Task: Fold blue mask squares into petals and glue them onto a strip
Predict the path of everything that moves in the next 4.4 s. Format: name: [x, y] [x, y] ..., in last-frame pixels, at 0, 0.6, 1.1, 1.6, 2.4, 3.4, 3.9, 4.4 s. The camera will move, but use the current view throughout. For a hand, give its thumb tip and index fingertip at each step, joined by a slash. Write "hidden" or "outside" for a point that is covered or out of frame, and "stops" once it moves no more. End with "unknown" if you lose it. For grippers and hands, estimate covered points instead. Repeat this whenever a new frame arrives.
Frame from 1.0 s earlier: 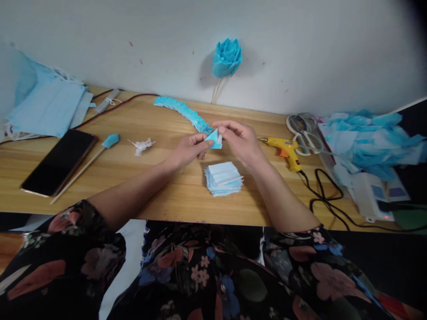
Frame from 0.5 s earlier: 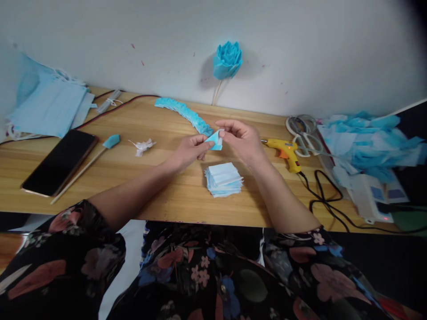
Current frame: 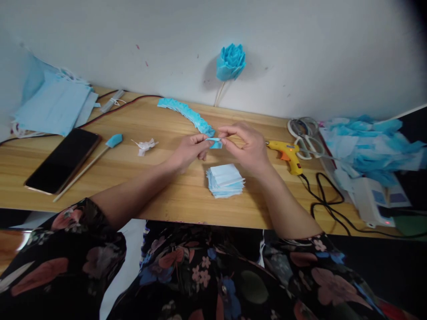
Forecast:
small blue mask square: [216, 143] [217, 140] [216, 143] [215, 142] [214, 140] [218, 137] [219, 133] [216, 136]
right hand: [222, 139]/[215, 131] [219, 137]/[216, 127] [218, 136]/[214, 137] [219, 141]/[213, 140] [225, 137]/[214, 133] [221, 140]/[216, 126] [226, 135]/[221, 121] [222, 138]/[217, 125]

